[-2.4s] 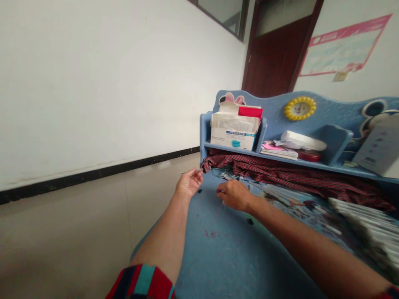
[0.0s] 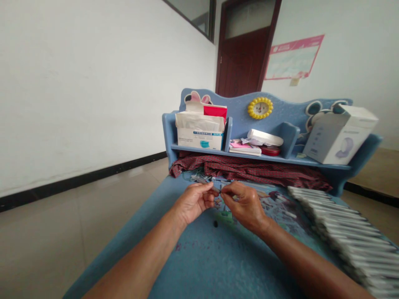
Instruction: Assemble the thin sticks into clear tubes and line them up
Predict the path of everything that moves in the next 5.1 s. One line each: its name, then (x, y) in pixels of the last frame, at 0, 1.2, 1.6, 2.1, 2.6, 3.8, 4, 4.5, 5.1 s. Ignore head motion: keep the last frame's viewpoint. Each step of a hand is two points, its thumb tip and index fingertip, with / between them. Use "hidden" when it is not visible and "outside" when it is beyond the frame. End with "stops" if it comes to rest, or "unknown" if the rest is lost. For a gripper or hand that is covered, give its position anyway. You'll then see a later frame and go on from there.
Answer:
clear pen tube: (206, 186) (204, 182) (204, 182) (204, 183) (204, 182) (214, 188) (214, 189) (205, 199) (204, 197)
left hand: (214, 185)/(215, 189) (215, 185)/(215, 188) (215, 185)/(215, 188) (215, 185)/(215, 189) (215, 185)/(215, 189) (199, 203)/(194, 207) (199, 210)/(194, 210) (187, 181)/(182, 184) (190, 180)/(187, 184)
right hand: (226, 194)/(220, 197) (222, 190)/(222, 205) (221, 192)/(224, 203) (220, 194)/(222, 200) (219, 194)/(222, 202) (224, 193)/(230, 204) (223, 196)/(228, 206) (219, 207)/(224, 216) (219, 210)/(223, 220)

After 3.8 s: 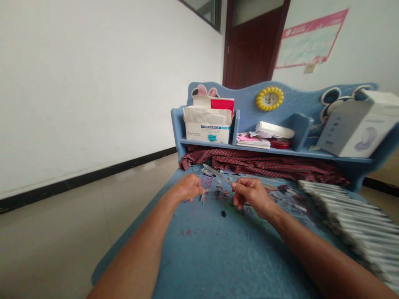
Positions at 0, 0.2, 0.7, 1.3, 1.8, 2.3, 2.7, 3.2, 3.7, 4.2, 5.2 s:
clear pen tube: (221, 179) (221, 179) (213, 189) (211, 187) (211, 186) (214, 186) (215, 184) (216, 183) (218, 184) (216, 179) hidden
left hand: (207, 193)/(202, 196) (207, 199)/(203, 200) (195, 172)/(191, 175) (198, 171)/(195, 175) (199, 170)/(197, 173) (202, 171)/(200, 168) (204, 170)/(200, 172) (205, 170)/(202, 170) (209, 170)/(206, 171) (209, 167)/(206, 167) (226, 177)/(221, 176)
right hand: (231, 184)/(237, 194) (230, 186)/(235, 196) (226, 196)/(231, 205) (226, 200)/(230, 208) (226, 201)/(228, 206) (226, 201)/(230, 205) (228, 195)/(234, 200) (229, 195)/(234, 199) (229, 195)/(234, 200) (228, 193)/(231, 196) (371, 197)/(361, 197)

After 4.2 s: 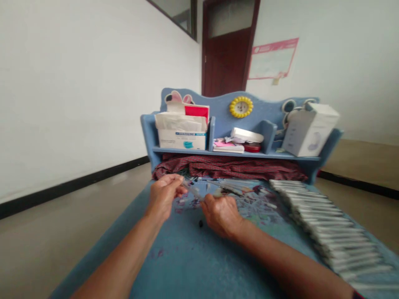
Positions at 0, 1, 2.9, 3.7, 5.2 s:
left hand: (184, 178)/(182, 178) (203, 187)/(199, 186) (188, 197)/(185, 201) (189, 196)/(186, 197) (189, 204)/(190, 204)
right hand: (205, 204)/(209, 206) (323, 191)/(317, 192) (243, 232)/(247, 231) (228, 232)/(233, 231) (233, 188)/(232, 187)

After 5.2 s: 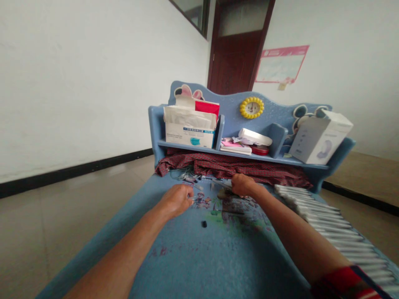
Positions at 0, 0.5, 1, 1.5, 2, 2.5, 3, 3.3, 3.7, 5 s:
clear pen tube: (224, 184) (207, 182) (193, 180) (195, 184) (193, 184) (175, 171) (172, 167) (189, 176) (192, 177) (194, 178)
thin black ink refill: (233, 213) (233, 213) (233, 213) (231, 205) (220, 200) (183, 170) hidden hidden hidden hidden
small black pen tip: (204, 223) (204, 223) (204, 223) (204, 223) (204, 223) (204, 223) (210, 204) (214, 189) (214, 183) (213, 182)
left hand: (192, 202)/(192, 203) (206, 189)/(203, 193) (202, 181)/(199, 187) (203, 183)/(199, 191) (202, 183)/(199, 191) (180, 168)/(180, 172) (174, 165)/(174, 168) (190, 173)/(191, 176) (195, 175)/(197, 180) (196, 176)/(198, 181)
right hand: (237, 190)/(236, 189) (223, 191)/(221, 194) (235, 206)/(235, 207) (243, 209)/(241, 214) (235, 205)/(235, 209) (196, 182)/(195, 183) (209, 228)/(208, 229) (216, 191)/(216, 188) (216, 184)/(219, 181) (214, 185)/(218, 182)

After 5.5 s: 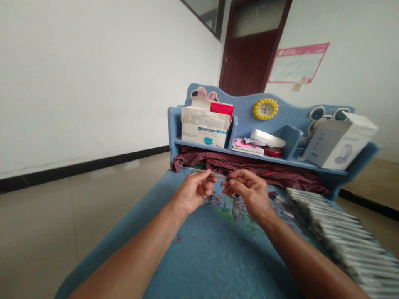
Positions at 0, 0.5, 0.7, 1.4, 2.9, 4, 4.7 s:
small black pen tip: (228, 178) (231, 179) (232, 179) (232, 180) (227, 188) stops
left hand: (211, 172)/(213, 176) (211, 171)/(213, 175) (212, 171)/(213, 174) (213, 173)/(215, 176) (216, 177)/(216, 182) stops
right hand: (230, 181)/(233, 179) (235, 181)/(234, 178) (237, 181)/(234, 179) (234, 183)/(233, 179) (229, 186)/(230, 185) (225, 191)/(226, 199) (226, 191)/(228, 200)

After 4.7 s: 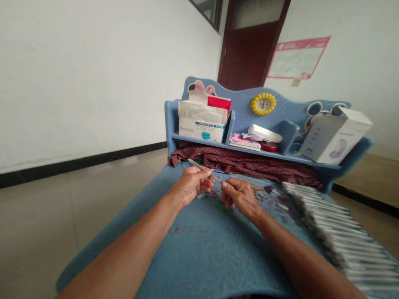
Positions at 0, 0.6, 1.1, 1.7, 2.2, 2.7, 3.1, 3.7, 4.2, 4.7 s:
clear pen tube: (203, 169) (205, 171) (202, 171) (199, 171) (194, 162) (195, 162) (197, 164) (204, 171) (208, 174) (207, 173)
small black pen tip: (222, 184) (226, 184) (221, 185) (221, 182) (220, 201) (218, 221) stops
left hand: (213, 172)/(212, 176) (213, 175)/(214, 174) (211, 173)/(211, 175) (206, 170)/(207, 172) (194, 161)/(195, 163) (195, 161)/(197, 163) (198, 163)/(201, 167) (212, 172)/(215, 177) stops
right hand: (222, 184)/(224, 193) (227, 181)/(224, 195) (220, 185)/(224, 187) (222, 182)/(223, 184) (213, 221)/(217, 222) (227, 189)/(232, 191) (235, 188)/(233, 189) (229, 188)/(229, 192) (228, 189)/(228, 194) (225, 189)/(225, 194)

